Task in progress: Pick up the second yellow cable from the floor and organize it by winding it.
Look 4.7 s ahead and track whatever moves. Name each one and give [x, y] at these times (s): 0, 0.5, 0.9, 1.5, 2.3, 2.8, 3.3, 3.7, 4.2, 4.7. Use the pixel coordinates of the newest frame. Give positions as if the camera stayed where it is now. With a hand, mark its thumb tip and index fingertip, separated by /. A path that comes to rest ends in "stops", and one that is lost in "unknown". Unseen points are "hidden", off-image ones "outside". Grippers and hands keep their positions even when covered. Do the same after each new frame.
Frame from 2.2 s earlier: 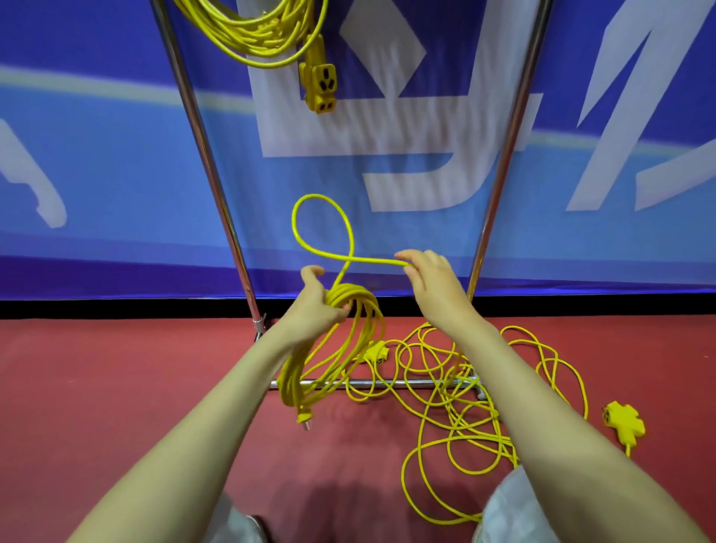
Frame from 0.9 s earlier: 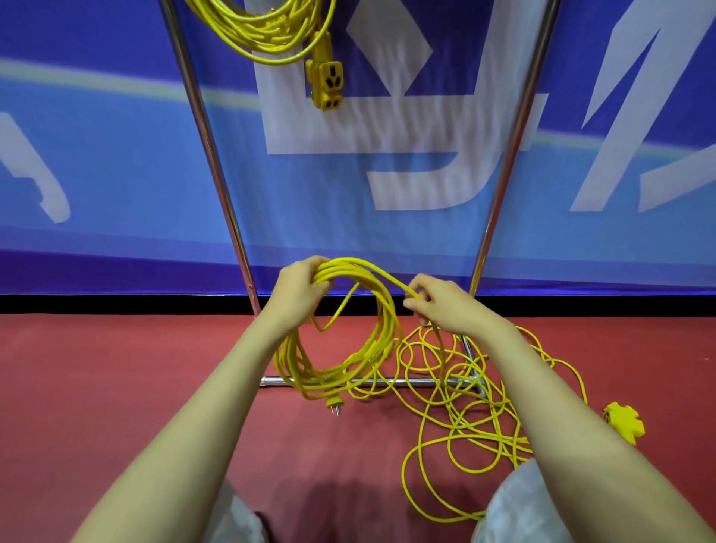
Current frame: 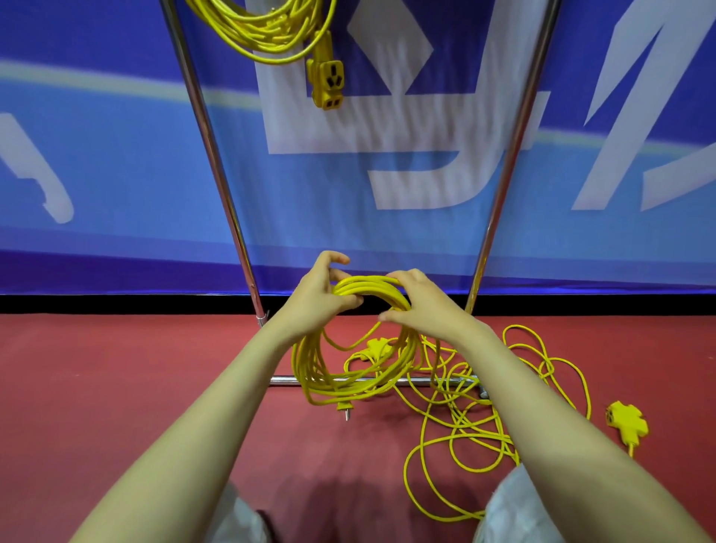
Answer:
yellow extension cable: [354, 339] [356, 337] [357, 337] [359, 344] [367, 361] [350, 324] [306, 351] [358, 350] [338, 333] [314, 329]
left hand: [360, 299]/[350, 263] [352, 296]/[352, 271] [352, 297]/[355, 281] [362, 304]/[362, 283] [378, 333]/[386, 291] [346, 283]/[357, 260] [355, 313]/[358, 304] [371, 296]/[375, 300] [339, 263]/[347, 267] [321, 274]/[313, 263]
right hand: [377, 316]/[381, 280] [375, 310]/[389, 309] [376, 298]/[380, 287] [373, 316]/[377, 302] [388, 331]/[384, 292] [411, 309]/[409, 315] [395, 267]/[388, 261] [389, 242]/[380, 237] [355, 329]/[352, 324] [404, 276]/[398, 263]

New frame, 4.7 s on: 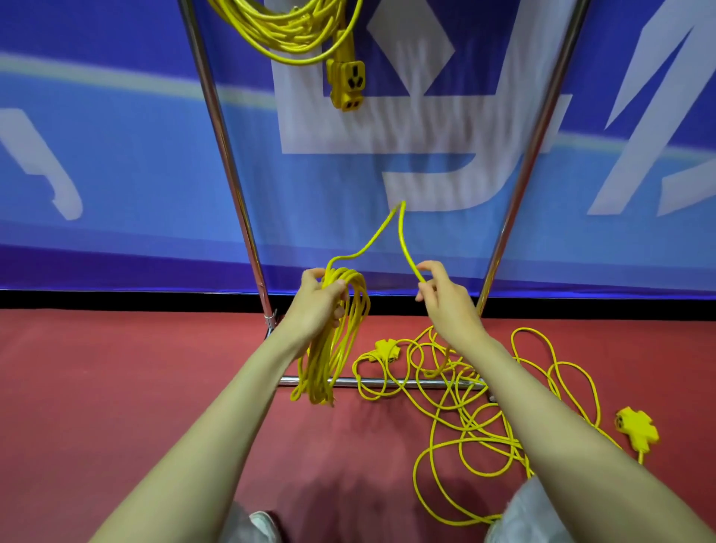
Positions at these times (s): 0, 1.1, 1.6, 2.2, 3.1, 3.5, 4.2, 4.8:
yellow extension cable: [332, 336] [329, 302] [340, 299] [346, 312] [377, 331] [371, 344] [375, 331] [360, 330]
left hand: [341, 281]/[332, 269] [299, 249]/[310, 251] [299, 247]/[309, 245] [316, 255]/[316, 255] [368, 268]/[377, 268] [399, 308]/[383, 283] [379, 288]/[378, 269] [342, 264]/[355, 253]
right hand: [423, 283]/[417, 270] [427, 358]/[404, 358] [438, 362]/[426, 357] [382, 336]/[381, 318] [390, 317]/[407, 301] [397, 295]/[422, 278] [419, 332]/[424, 330] [439, 308]/[440, 313]

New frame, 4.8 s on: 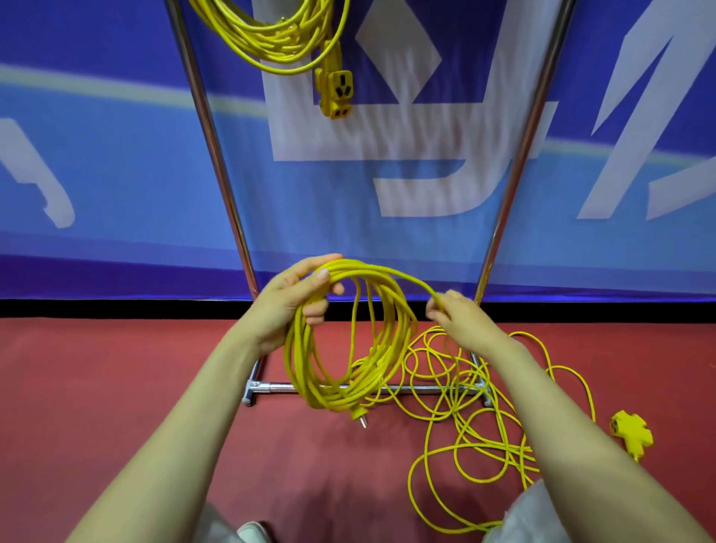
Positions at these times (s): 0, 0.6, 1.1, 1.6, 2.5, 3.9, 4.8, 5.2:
yellow extension cable: [349, 336] [329, 362] [363, 380] [353, 362] [338, 325] [326, 306] [332, 322] [339, 320]
left hand: [328, 271]/[343, 259] [353, 294]/[360, 295] [385, 313]/[388, 318] [366, 292]/[373, 291] [298, 251]/[312, 259] [278, 245]/[287, 249] [287, 257]/[295, 265] [296, 258]/[304, 265]
right hand: [429, 313]/[430, 318] [410, 279]/[412, 279] [404, 285]/[396, 284] [368, 331]/[373, 328] [454, 339]/[442, 330] [414, 354]/[398, 351] [392, 345]/[376, 331] [390, 342]/[391, 335]

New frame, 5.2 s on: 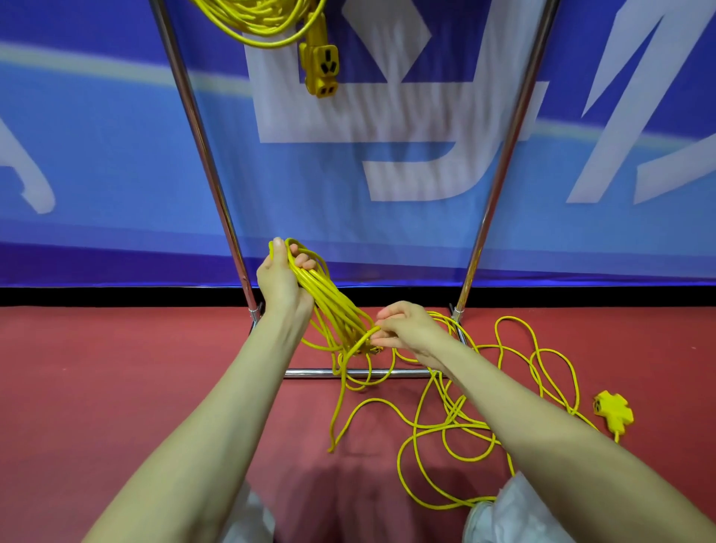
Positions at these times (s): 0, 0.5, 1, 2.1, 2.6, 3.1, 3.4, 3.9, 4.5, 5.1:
yellow extension cable: [327, 302] [314, 299] [325, 317] [329, 320] [343, 327] [348, 336] [350, 331] [346, 343] [326, 325] [354, 361]
left hand: [282, 241]/[290, 247] [260, 237]/[271, 246] [281, 243]/[290, 251] [312, 246]/[319, 257] [334, 248]/[346, 265] [379, 298]/[370, 280] [372, 289]/[363, 262] [365, 286]/[377, 264] [343, 259]/[342, 261] [381, 298]/[384, 297]
right hand: [378, 324]/[378, 317] [398, 335]/[385, 315] [359, 322]/[355, 305] [358, 317]/[343, 319] [353, 283]/[369, 278] [383, 275]/[387, 267] [390, 304]/[392, 309] [429, 268]/[427, 269] [434, 285]/[433, 277] [387, 264]/[385, 236]

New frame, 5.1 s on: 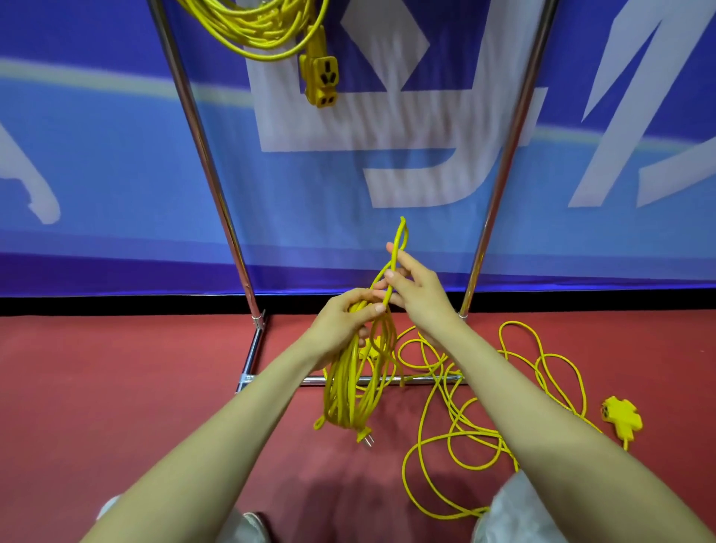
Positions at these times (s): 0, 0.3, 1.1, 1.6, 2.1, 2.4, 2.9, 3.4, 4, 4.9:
yellow extension cable: [357, 369] [344, 360] [328, 331] [318, 306] [313, 309] [313, 318] [329, 318] [351, 332] [349, 342] [325, 357]
left hand: [383, 306]/[385, 304] [371, 295]/[370, 300] [310, 255]/[315, 268] [274, 239]/[281, 249] [266, 242]/[273, 252] [270, 248]/[278, 259] [293, 247]/[300, 257] [339, 257]/[345, 271] [371, 282]/[366, 282] [378, 318]/[357, 293]
right hand: [388, 271]/[387, 243] [377, 286]/[371, 279] [435, 313]/[428, 302] [422, 367]/[398, 361] [394, 370]/[363, 366] [368, 353]/[348, 350] [355, 337]/[371, 315] [346, 325]/[376, 310] [357, 279]/[390, 271] [399, 252]/[392, 254]

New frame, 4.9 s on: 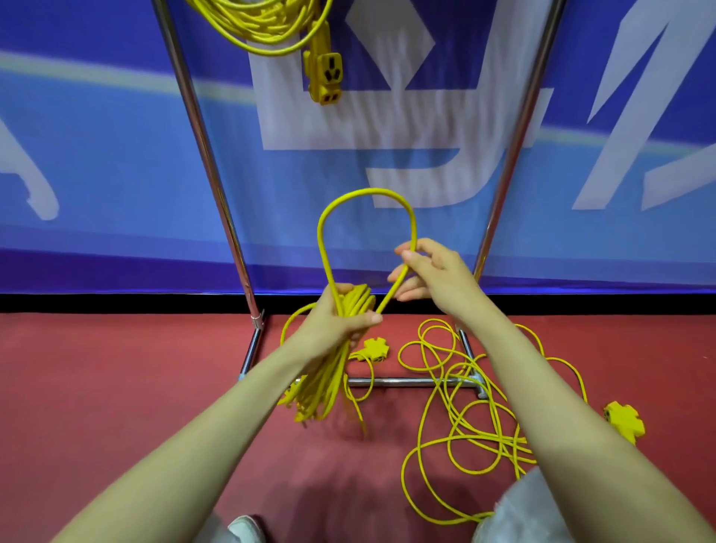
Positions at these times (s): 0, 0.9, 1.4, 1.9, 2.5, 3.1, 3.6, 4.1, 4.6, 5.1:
yellow extension cable: [326, 358] [323, 339] [312, 337] [322, 326] [323, 304] [310, 314] [312, 311] [301, 321] [293, 316] [301, 310]
left hand: [380, 319]/[359, 293] [348, 284]/[308, 262] [332, 281]/[298, 257] [325, 263]/[312, 252] [282, 235]/[277, 236] [258, 244]/[254, 255] [261, 240]/[260, 250] [238, 250]/[238, 259] [218, 249]/[219, 259] [235, 247]/[236, 258]
right hand: [402, 251]/[396, 254] [390, 285]/[386, 292] [443, 312]/[441, 302] [429, 324]/[421, 315] [406, 374]/[386, 370] [392, 365]/[373, 365] [373, 333]/[391, 315] [382, 344]/[356, 350] [382, 353]/[359, 358] [363, 334]/[365, 316]

